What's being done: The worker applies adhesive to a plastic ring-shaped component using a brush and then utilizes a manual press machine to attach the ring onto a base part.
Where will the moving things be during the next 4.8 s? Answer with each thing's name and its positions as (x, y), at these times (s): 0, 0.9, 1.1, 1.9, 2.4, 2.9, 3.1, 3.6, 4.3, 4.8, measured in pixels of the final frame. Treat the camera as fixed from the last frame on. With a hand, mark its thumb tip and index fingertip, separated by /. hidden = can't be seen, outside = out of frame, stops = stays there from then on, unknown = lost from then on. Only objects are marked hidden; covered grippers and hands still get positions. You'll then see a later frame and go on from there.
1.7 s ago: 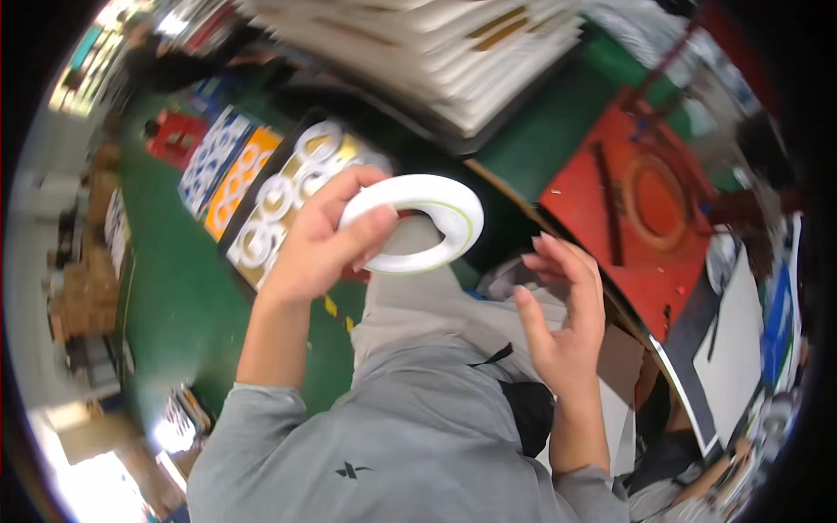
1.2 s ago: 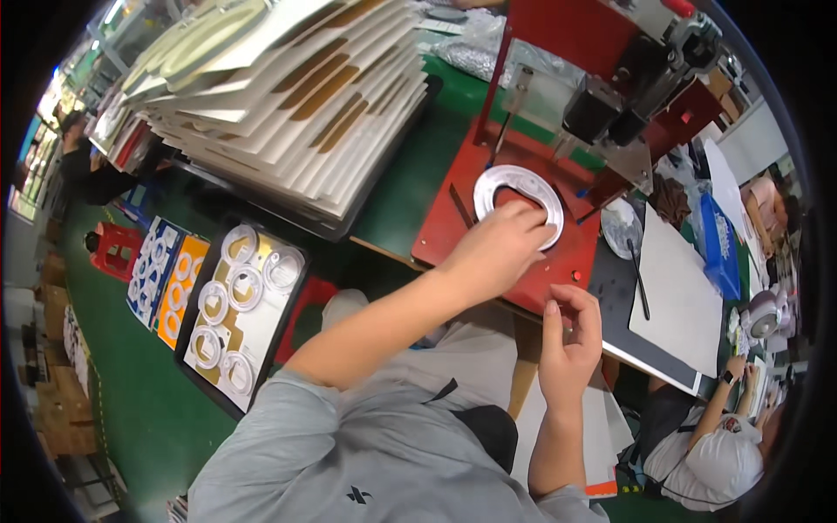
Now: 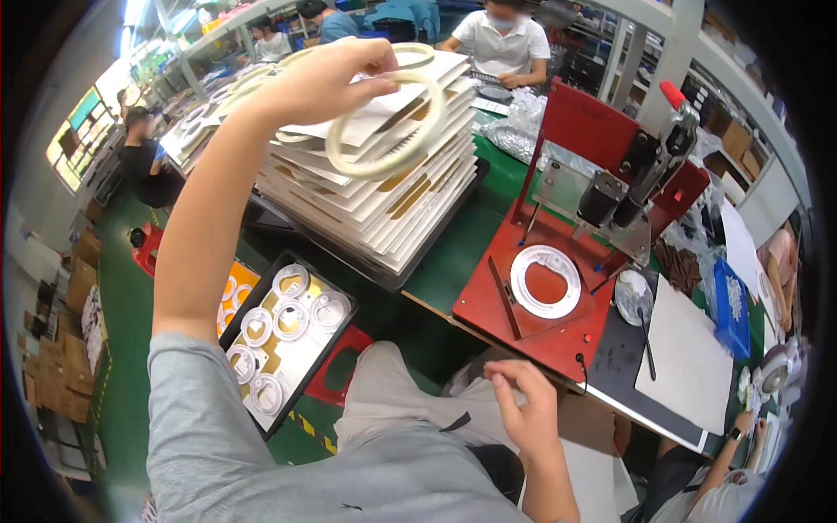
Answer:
translucent toothed gear ring: (386, 124) (532, 393) (537, 399) (531, 396) (533, 385) (568, 371) (558, 376) (541, 381) (526, 389) (504, 351)
black brush: (647, 344) (647, 344) (647, 344) (660, 312) (665, 314) (622, 370) (600, 372) (587, 359) (658, 336) (640, 338)
left hand: (390, 83)/(383, 72) (481, 384)/(494, 369) (488, 402)/(500, 380) (493, 391)/(502, 370) (494, 373)/(509, 353) (528, 337)/(553, 317) (517, 340)/(543, 321) (501, 332)/(526, 314) (494, 364)/(518, 352) (466, 332)/(480, 315)
right hand: (496, 380)/(493, 367) (557, 393)/(557, 395) (563, 389)/(557, 390) (664, 330)/(664, 329) (674, 341)/(669, 338) (642, 405)/(637, 389) (632, 404)/(625, 388) (624, 402)/(621, 376) (674, 374)/(665, 363) (647, 361)/(655, 351)

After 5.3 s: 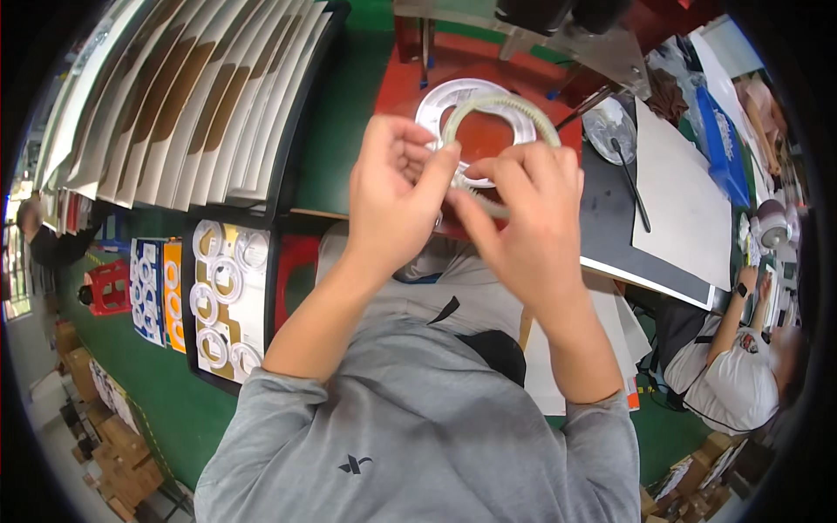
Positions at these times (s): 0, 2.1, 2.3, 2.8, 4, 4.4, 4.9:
translucent toothed gear ring: (501, 154) (503, 124) (481, 108) (497, 112) (488, 113) stops
left hand: (453, 146)/(424, 136) (514, 162)/(494, 129) (502, 139)/(478, 110) (381, 154)/(369, 130) (455, 164)/(458, 153) (439, 165)/(440, 156) (439, 166)/(441, 157)

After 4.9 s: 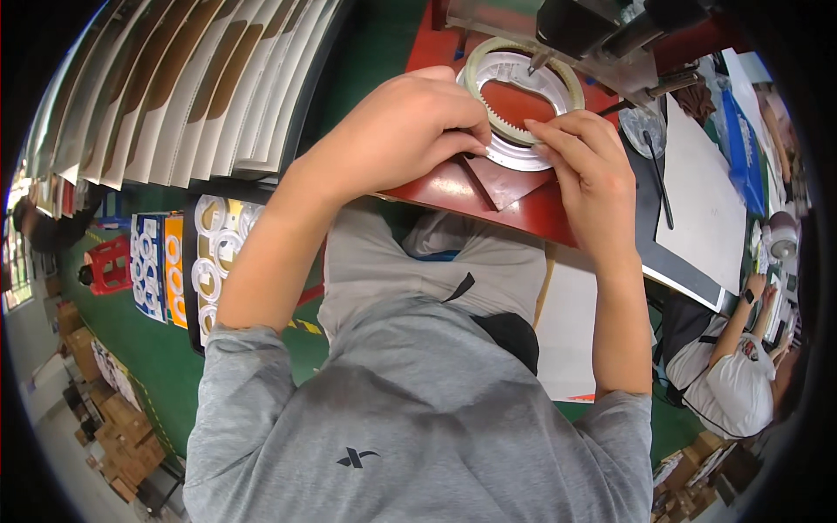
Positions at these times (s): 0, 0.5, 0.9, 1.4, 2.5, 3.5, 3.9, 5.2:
white plastic ring base: (515, 112) (515, 112) (515, 112) (515, 112) (515, 112) (515, 112) (515, 112) (415, 197)
translucent toothed gear ring: (524, 92) (523, 95) (526, 100) (519, 111) (512, 113) (518, 97) (512, 104) (420, 197)
left hand: (472, 145)/(475, 135) (458, 163)/(479, 140) (454, 165)/(480, 134) (460, 141)/(462, 118) (481, 97)/(488, 75) (473, 85)/(474, 67) (478, 92)/(476, 63) (389, 198)/(407, 167)
right hand: (548, 150)/(536, 126) (546, 154)/(538, 130) (540, 159)/(532, 135) (528, 161)/(519, 142) (528, 95)/(552, 66) (512, 83)/(549, 56) (516, 95)/(557, 55) unknown

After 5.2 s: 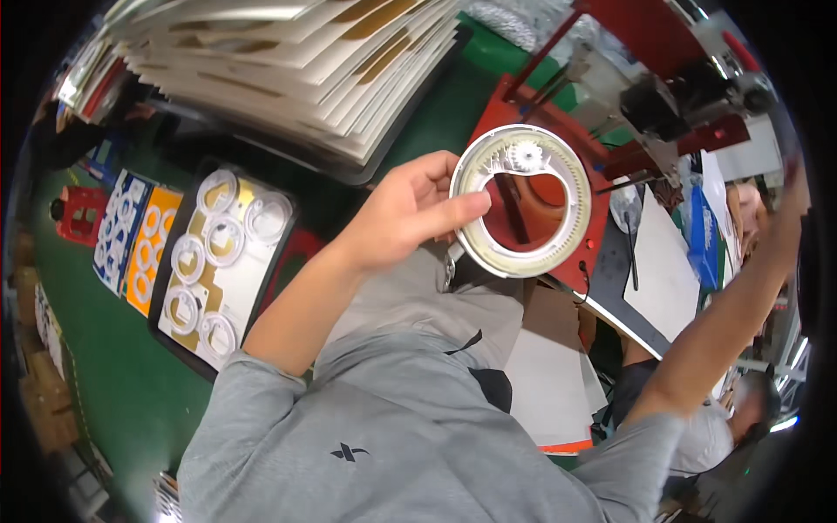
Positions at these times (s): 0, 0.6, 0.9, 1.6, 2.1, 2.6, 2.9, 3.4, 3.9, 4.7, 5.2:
white plastic ring base: (521, 201) (657, 290) (667, 299) (667, 299) hidden hidden hidden hidden hidden hidden hidden
translucent toothed gear ring: (522, 203) (656, 290) (667, 299) (667, 299) hidden hidden hidden hidden hidden hidden hidden
black brush: (632, 251) (632, 251) (632, 251) (632, 251) (632, 251) (632, 251) (632, 251) (632, 251) (632, 251) (627, 251) (636, 208)
white plastic ring base: (268, 217) (268, 217) (271, 217) (516, 202) (551, 178) stops
translucent toothed gear ring: hidden hidden hidden hidden outside outside outside (597, 248) (536, 288) (516, 247) (507, 249)
left hand: (485, 202)/(488, 189) (310, 227)/(308, 222) (268, 253)/(271, 232) (458, 276)/(473, 238) (505, 210)/(535, 191) unknown

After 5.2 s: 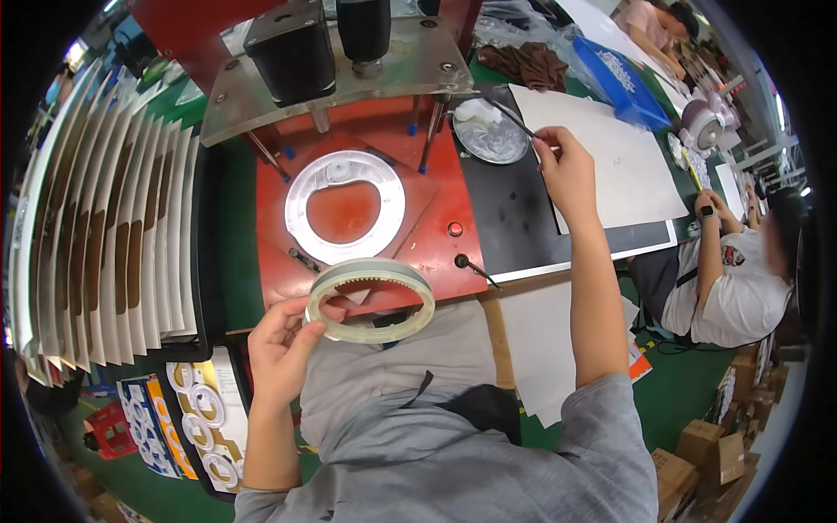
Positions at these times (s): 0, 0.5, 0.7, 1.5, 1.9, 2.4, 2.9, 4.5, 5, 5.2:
black brush: (513, 120) (540, 152) (536, 210) (402, 304) (487, 388) (551, 175) (526, 176) (475, 199) stops
translucent toothed gear ring: (371, 301) (378, 349) (386, 348) (347, 391) (399, 400) (367, 384) (328, 293) (342, 185) (340, 181) (333, 195)
left hand: (319, 323)/(318, 298) (316, 352)/(315, 322) (323, 357)/(318, 313) (286, 371)/(273, 338) (357, 408)/(375, 396) (309, 387)/(297, 352) (272, 315)/(258, 285) (378, 215)/(355, 177) (380, 212)/(357, 180) (367, 232)/(343, 197)
right hand: (538, 142)/(541, 140) (573, 177)/(563, 173) (566, 238)/(550, 226) (497, 320)/(461, 296) (535, 369)/(517, 345) (568, 201)/(563, 187) (548, 199)/(548, 185) unknown

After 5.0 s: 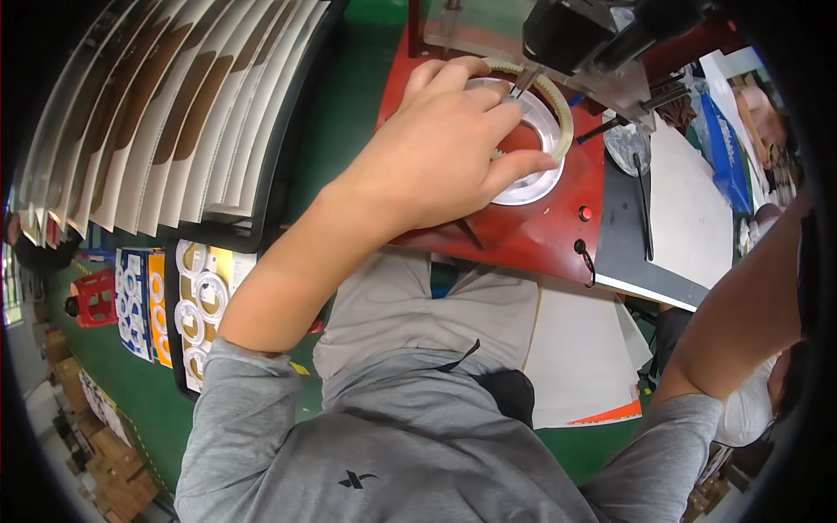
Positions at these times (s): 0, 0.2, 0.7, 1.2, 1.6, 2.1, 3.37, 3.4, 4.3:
translucent toothed gear ring: (513, 116) (503, 126) (518, 120) (518, 120) (518, 120) (517, 122) (515, 124) (515, 124) (510, 141)
left hand: (540, 168)/(522, 124) (520, 181)/(503, 133) (409, 164)/(412, 133) (388, 170)/(379, 137) (423, 173)/(427, 146) (481, 185)/(491, 173) (453, 213)/(475, 177) (453, 214)/(476, 178) (448, 163)/(444, 142)

